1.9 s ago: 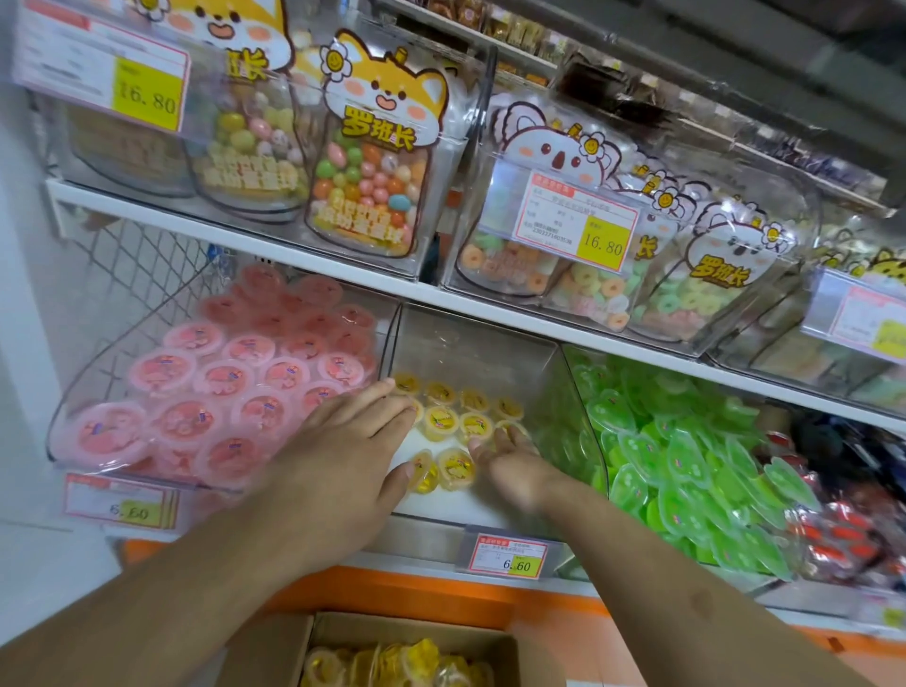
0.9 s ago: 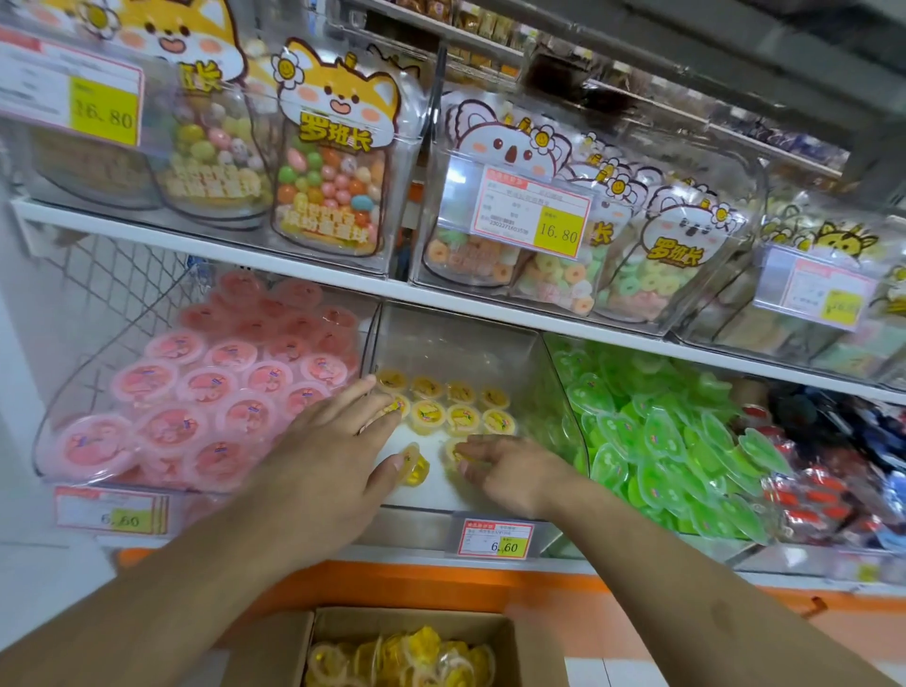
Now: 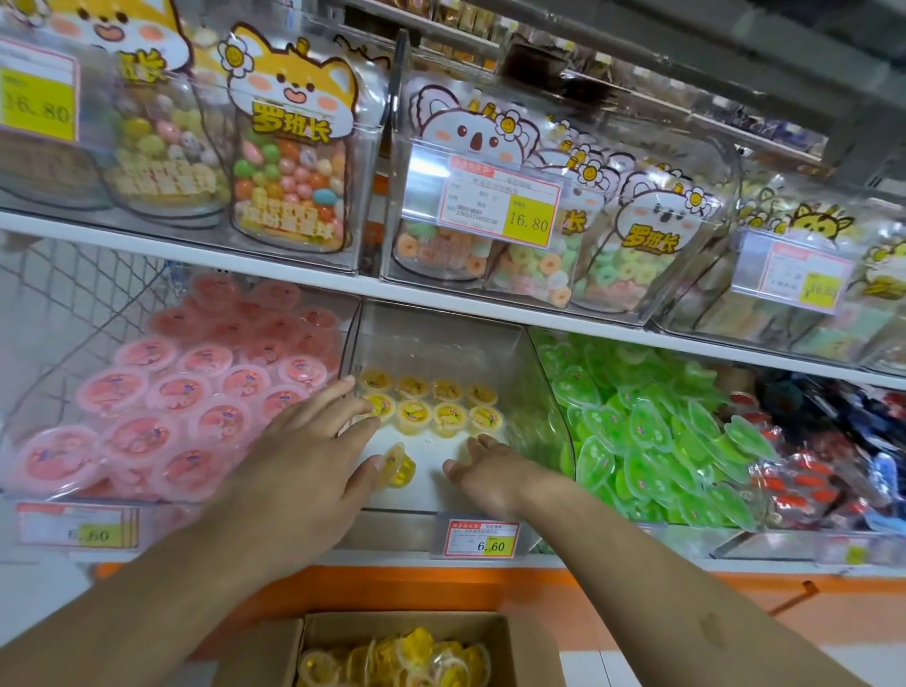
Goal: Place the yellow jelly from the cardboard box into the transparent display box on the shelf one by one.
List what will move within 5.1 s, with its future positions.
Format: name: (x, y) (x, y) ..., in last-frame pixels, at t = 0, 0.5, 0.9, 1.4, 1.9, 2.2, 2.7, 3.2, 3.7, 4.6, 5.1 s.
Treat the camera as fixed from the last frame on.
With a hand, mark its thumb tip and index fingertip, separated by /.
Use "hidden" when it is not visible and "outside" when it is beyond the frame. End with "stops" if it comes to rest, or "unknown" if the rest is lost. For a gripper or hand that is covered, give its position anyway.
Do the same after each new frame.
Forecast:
yellow jelly cup: (470, 450) (488, 446) (488, 446) (488, 446) (488, 446) (488, 446) (488, 446) (488, 446) (488, 446) (488, 446) hidden
yellow jelly cup: (398, 466) (398, 466) (399, 471) (435, 451) (447, 450) stops
yellow jelly cup: hidden hidden hidden hidden hidden hidden hidden hidden hidden (461, 682) (527, 505)
yellow jelly cup: hidden hidden hidden hidden hidden hidden hidden hidden hidden (392, 644) (415, 455)
yellow jelly cup: hidden hidden hidden hidden hidden hidden hidden hidden hidden (484, 654) (548, 477)
left hand: (380, 454)/(381, 421) (378, 459)/(377, 433) (378, 460)/(376, 433) (378, 460)/(375, 430) (378, 463)/(373, 435) (381, 461)/(382, 424) (451, 670)/(447, 619) outside/(404, 683) outside (435, 680)/(438, 638) (445, 490)/(465, 459)
right hand: (443, 459)/(468, 441) (399, 476)/(387, 437) (406, 481)/(395, 460) (432, 465)/(432, 439) (438, 469)/(438, 437) (437, 463)/(438, 433) (495, 632)/(465, 583) outside/(430, 658) outside/(421, 676) (448, 670)/(455, 662) (503, 485)/(515, 485)

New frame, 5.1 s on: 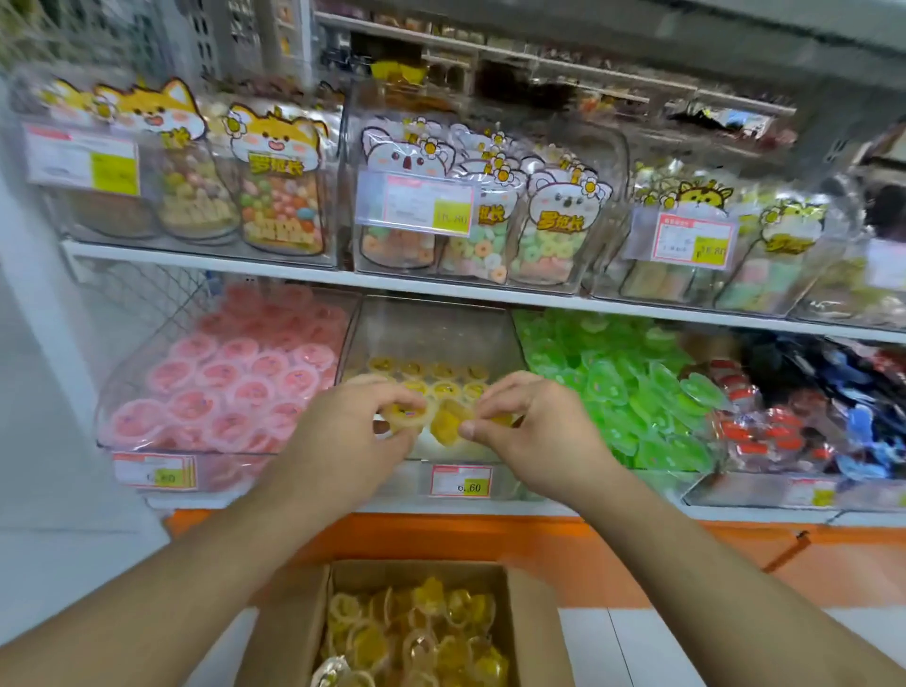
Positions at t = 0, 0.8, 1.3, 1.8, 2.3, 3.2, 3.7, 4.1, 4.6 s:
yellow jelly cup: (450, 421) (419, 417) (366, 392) (350, 400) stops
yellow jelly cup: (403, 416) (388, 454) (388, 454) (388, 454) (388, 454) (407, 422) (400, 414) stops
yellow jelly cup: (498, 419) (466, 428) hidden hidden hidden hidden hidden (456, 443) (456, 443)
left hand: (415, 431)/(429, 407) (387, 426)/(407, 391) (348, 407)/(344, 344) (349, 407)/(342, 347) (350, 406)/(342, 345) (353, 415)/(344, 358) stops
right hand: (462, 427)/(472, 427) (433, 431)/(440, 431) (388, 408)/(400, 413) (384, 421)/(375, 414) (382, 435)/(376, 420) (414, 434)/(401, 419) (415, 437)/(400, 410) (464, 427)/(418, 401) (467, 432)/(437, 424)

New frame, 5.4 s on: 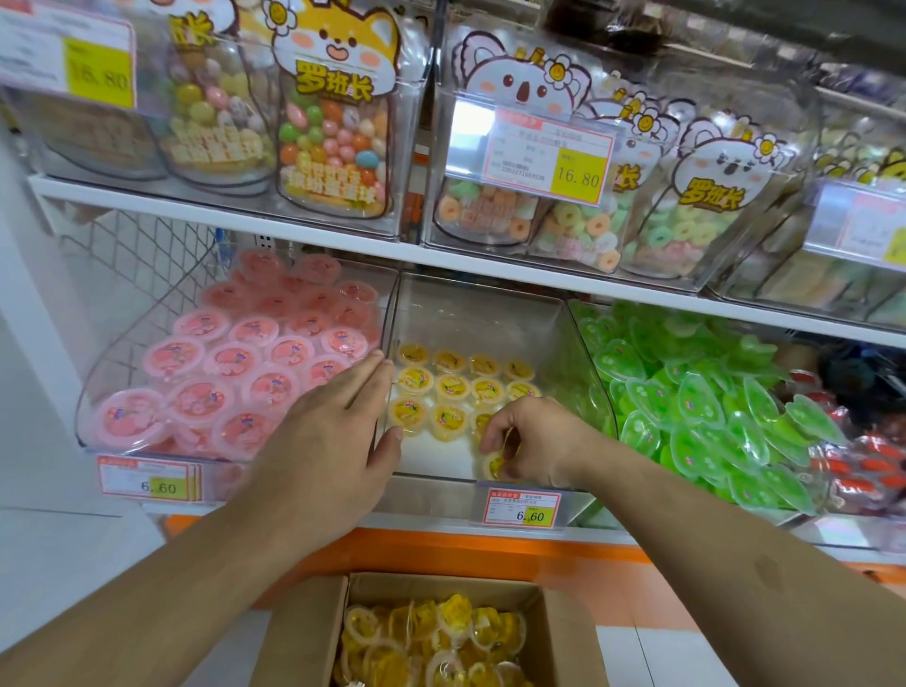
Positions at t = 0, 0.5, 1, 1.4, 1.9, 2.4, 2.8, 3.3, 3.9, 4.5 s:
yellow jelly cup: (497, 465) (492, 463) (434, 459) (407, 451) stops
left hand: (399, 423)/(388, 352) (399, 427)/(388, 357) (397, 425)/(388, 350) (397, 426)/(389, 352) (395, 430)/(388, 356) (396, 430)/(389, 351) (399, 427)/(389, 350) (400, 429)/(388, 352) (425, 464)/(413, 383) outside/(435, 635)
right hand: (509, 473)/(485, 455) (497, 476)/(476, 452) (437, 475)/(429, 442) (405, 462)/(402, 419) (408, 447)/(404, 403) (405, 449)/(401, 401) (408, 449)/(399, 429) (405, 448)/(395, 424) (448, 462)/(439, 428) outside/(483, 667)

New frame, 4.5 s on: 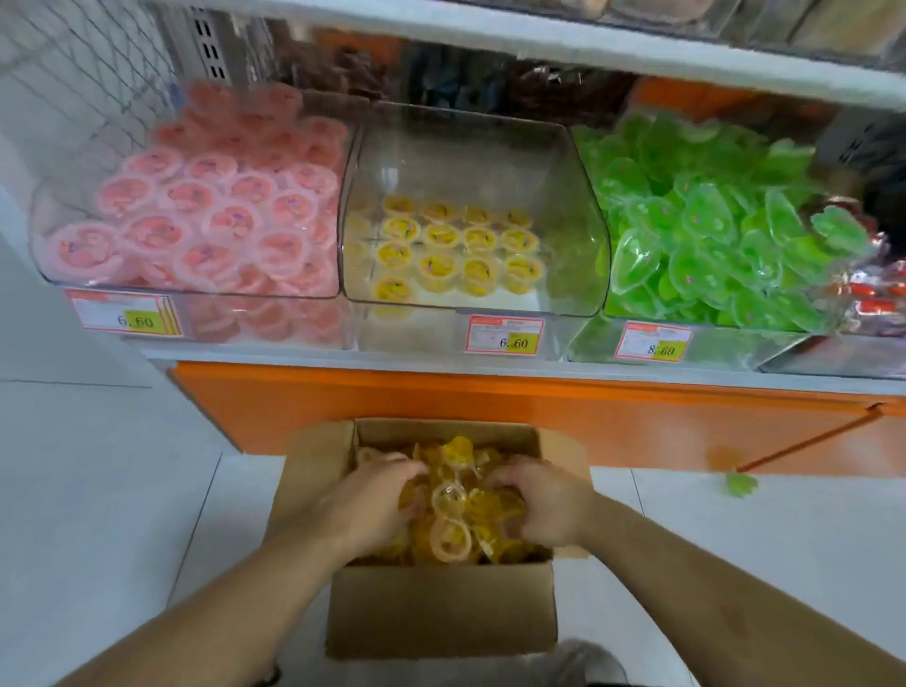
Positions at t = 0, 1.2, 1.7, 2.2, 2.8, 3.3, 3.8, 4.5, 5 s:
yellow jelly cup: hidden (462, 390) (432, 263) (447, 224) (441, 298) (434, 318) (434, 318) (441, 304) (443, 299)
yellow jelly cup: hidden (501, 388) (504, 266) (496, 271) (477, 295) (483, 295) (482, 306) stops
left hand: (427, 500)/(434, 461) (462, 366)/(479, 366) (423, 268)/(436, 254) (447, 205)/(441, 192) (400, 226)/(398, 188) (397, 227)/(397, 195) (397, 231)/(399, 202) (395, 241)/(400, 224) (391, 249)/(400, 234)
right hand: (504, 529)/(478, 486) (508, 380)/(498, 371) (518, 254)/(489, 218) (461, 226)/(442, 200) (448, 274)/(442, 282) (481, 287)/(466, 276) (489, 292)/(482, 285) (441, 287)/(442, 282) (451, 313)/(425, 287)

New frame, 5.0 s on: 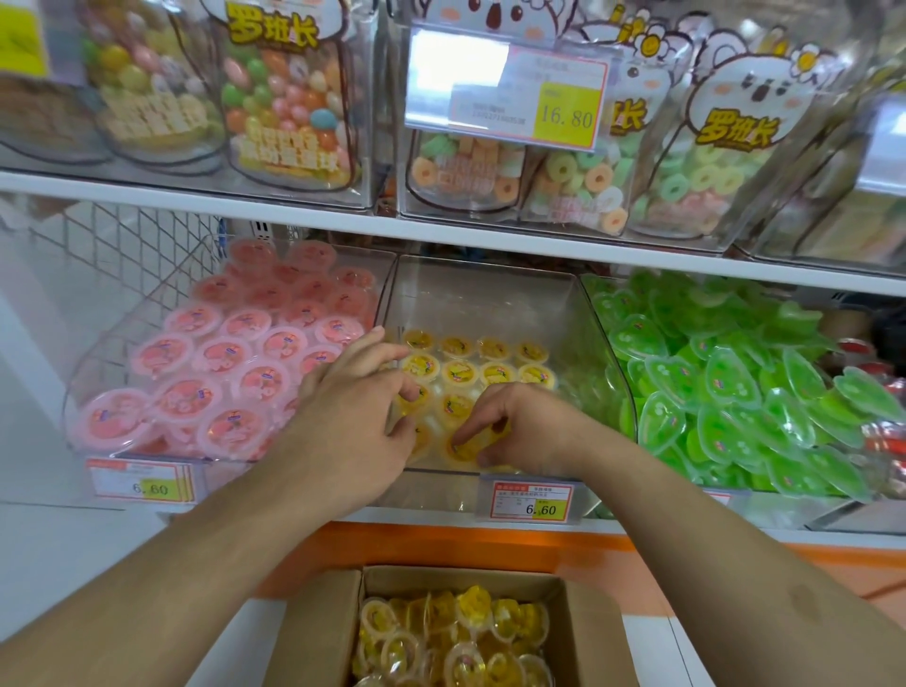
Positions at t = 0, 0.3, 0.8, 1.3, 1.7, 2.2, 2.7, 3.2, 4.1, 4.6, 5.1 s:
yellow jelly cup: hidden hidden hidden hidden hidden hidden outside outside (509, 454) (559, 426) (556, 448)
yellow jelly cup: hidden hidden hidden hidden hidden hidden hidden (506, 684) (583, 460) (610, 363) (603, 359)
left hand: (416, 413)/(425, 396) (414, 416)/(425, 399) (414, 417)/(425, 402) (413, 420)/(426, 403) (420, 423)/(433, 389) (464, 628)/(469, 562) outside outside/(454, 678) (544, 507)/(532, 412) (569, 450)/(548, 418) (566, 477)/(569, 421)
right hand: (472, 465)/(446, 439) (486, 462)/(454, 431) (491, 455)/(466, 416) (498, 457)/(481, 420) (498, 447)/(484, 409) (498, 600)/(486, 573) outside (526, 684)/(498, 654) (568, 455)/(563, 439) (599, 361)/(600, 353) (592, 355)/(592, 349)

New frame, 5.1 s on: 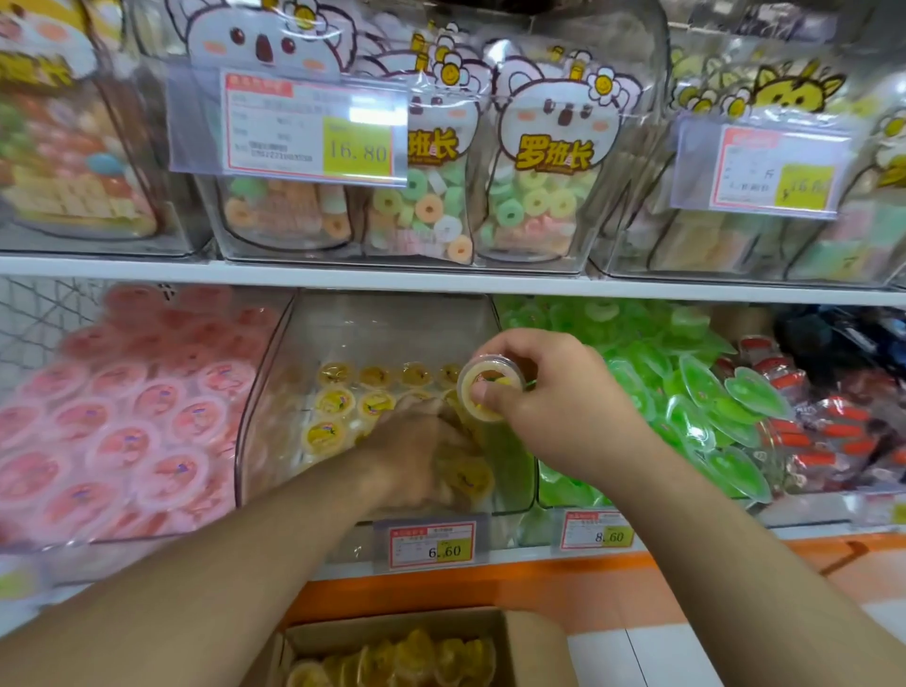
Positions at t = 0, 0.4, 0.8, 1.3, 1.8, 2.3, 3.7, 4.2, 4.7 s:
yellow jelly cup: (490, 387) (491, 391) (491, 392) (491, 393) (488, 394) (439, 408) (334, 515) (328, 501) (326, 484)
left hand: (479, 509)/(486, 447) (473, 504)/(484, 447) (464, 504)/(478, 449) (467, 505)/(472, 444) (427, 510)/(441, 431) (366, 433)/(388, 388) (286, 457)/(290, 393) stops
right hand: (480, 383)/(478, 377) (480, 388)/(479, 380) (478, 388)/(478, 383) (478, 389)/(479, 384) (475, 389)/(476, 384) (424, 407)/(447, 395) (330, 497)/(331, 495) (316, 513)/(299, 477) (318, 517)/(296, 463)

